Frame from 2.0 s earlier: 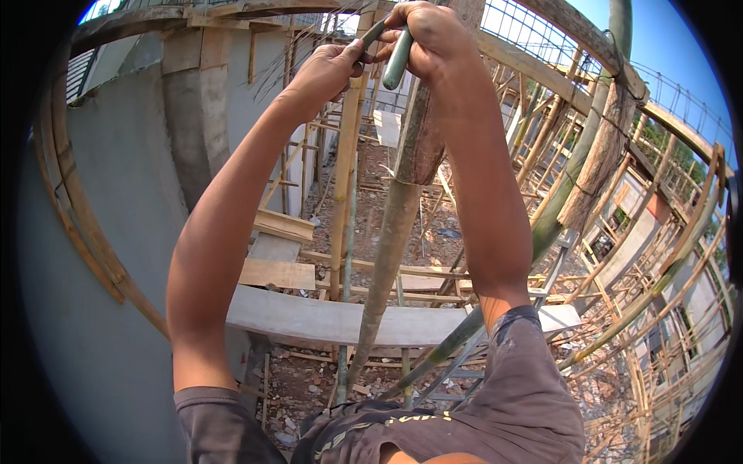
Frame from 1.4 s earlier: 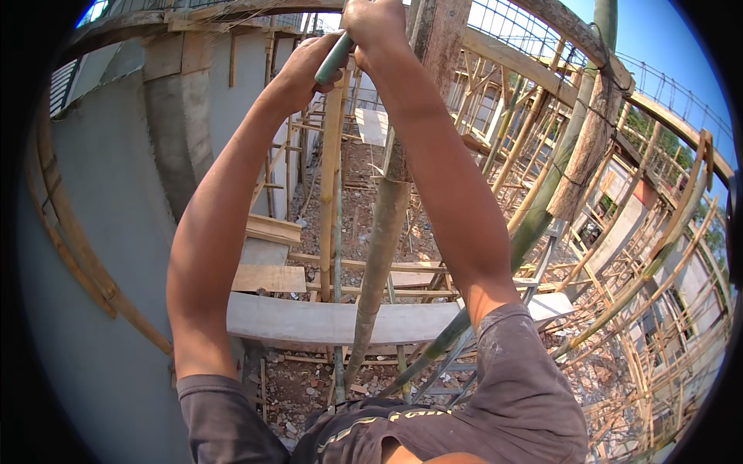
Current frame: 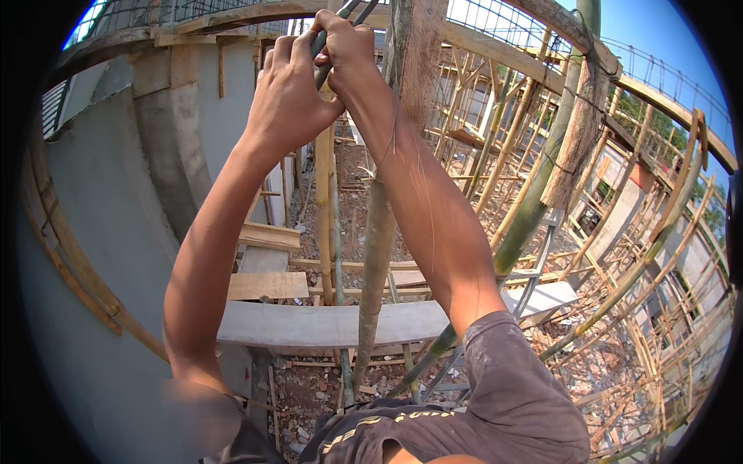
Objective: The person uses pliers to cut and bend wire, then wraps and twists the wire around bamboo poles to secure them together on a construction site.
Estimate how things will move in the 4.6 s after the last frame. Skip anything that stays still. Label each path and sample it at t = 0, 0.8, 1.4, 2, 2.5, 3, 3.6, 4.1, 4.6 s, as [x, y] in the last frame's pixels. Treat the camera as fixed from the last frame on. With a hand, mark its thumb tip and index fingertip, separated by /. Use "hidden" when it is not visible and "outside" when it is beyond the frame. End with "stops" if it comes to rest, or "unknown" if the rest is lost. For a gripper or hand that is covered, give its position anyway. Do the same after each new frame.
green-handled pincer pliers: [339, 21] [307, 7] [325, 11] [354, 24] [342, 19] [351, 16] [354, 16] [354, 17] [340, 0]
left hand: [330, 87]/[307, 28] [288, 45]/[274, 30] [293, 53]/[280, 35] [355, 56]/[365, 69] [326, 57]/[308, 62] [344, 64]/[308, 45] [310, 38]/[352, 48] [351, 45]/[353, 60] [299, 44]/[291, 46]
right hand: [312, 17]/[319, 25] [255, 166]/[257, 161] outside/[309, 15] [330, 14]/[336, 27] [338, 37]/[346, 47] [318, 28]/[347, 35] [323, 31]/[363, 29] [414, 70]/[441, 57] [385, 84]/[439, 59]

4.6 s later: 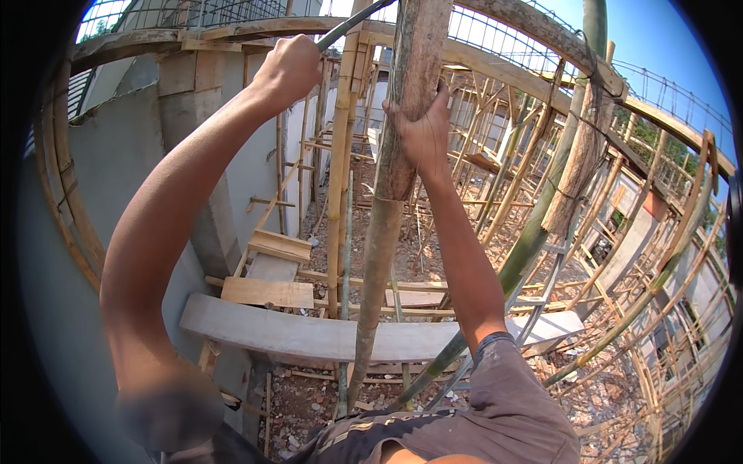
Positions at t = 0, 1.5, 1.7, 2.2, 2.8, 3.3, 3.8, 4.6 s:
green-handled pincer pliers: [351, 23] [469, 258] [488, 230] [417, 209] [418, 209] [422, 209] [415, 215] hidden
bundle of black tie wire: hidden hidden hidden [338, 79] [331, 86] [354, 70] [546, 6] hidden
left hand: [312, 64]/[305, 65] [381, 304]/[398, 261] [390, 154]/[379, 151] outside/[400, 3] outside [392, 10]/[401, 18] outside outside/[523, 10]
right hand: [389, 105]/[443, 82] [407, 267]/[410, 223] [453, 236]/[466, 221] [400, 210]/[415, 205] [402, 211]/[411, 209] [403, 213]/[414, 208] [399, 215]/[408, 213] [386, 230]/[402, 222]

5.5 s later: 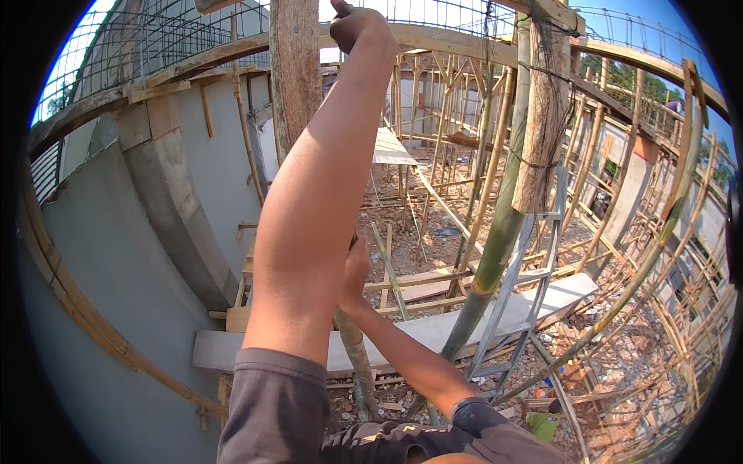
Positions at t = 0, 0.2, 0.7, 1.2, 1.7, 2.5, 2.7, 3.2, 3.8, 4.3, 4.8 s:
green-handled pincer pliers: [353, 241] [336, 233] [331, 237] [332, 241] [412, 46] [339, 22] [340, 19] [369, 50] [446, 416] [445, 449] outside
left hand: outside/[355, 14] [357, 9]/[361, 27] outside outside outside [253, 33]/[268, 28] [260, 31]/[293, 34] [242, 60]/[272, 63] [314, 307]/[304, 279] [344, 332]/[322, 309] [345, 297]/[326, 280]
right hand: [327, 242]/[346, 230] [327, 242]/[342, 234] [320, 254]/[341, 231] [322, 251]/[343, 230] [397, 46]/[398, 42] [314, 18]/[314, 13] [317, 17]/[323, 17] [363, 66]/[368, 56] [441, 425]/[447, 423] outside outside

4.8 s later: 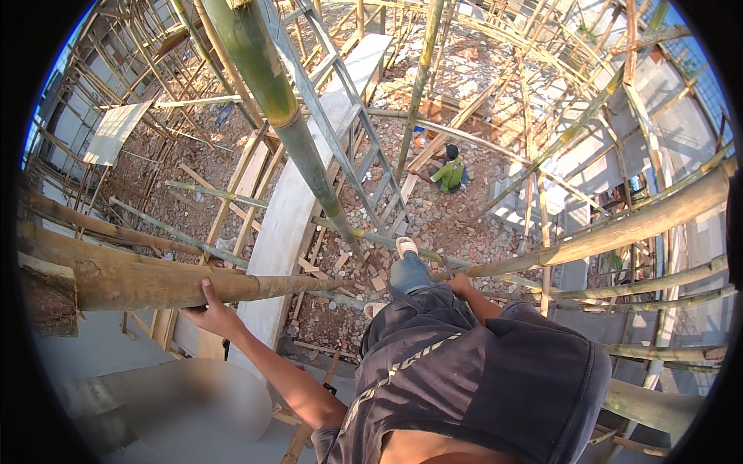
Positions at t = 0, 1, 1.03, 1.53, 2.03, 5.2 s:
green-handled pincer pliers: [446, 269] [474, 273] [476, 274] [499, 272] [520, 300] hidden
left hand: [202, 277]/[179, 287] [202, 279]/[185, 290] [202, 279]/[186, 289] [192, 282]/[176, 293] [184, 282]/[162, 295] [201, 261]/[181, 271]
right hand: [446, 283]/[450, 283] [465, 283]/[466, 285] [468, 284]/[469, 285] [492, 281]/[496, 278] [512, 302]/[516, 302] unknown

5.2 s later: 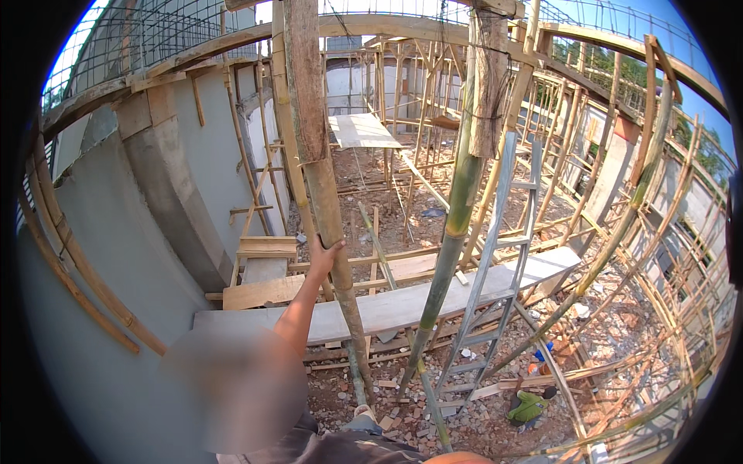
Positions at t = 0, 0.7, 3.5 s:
bundle of black tie wire: [442, 26] hidden [419, 41]
left hand: [344, 242]/[328, 233] [351, 240]/[334, 231] outside

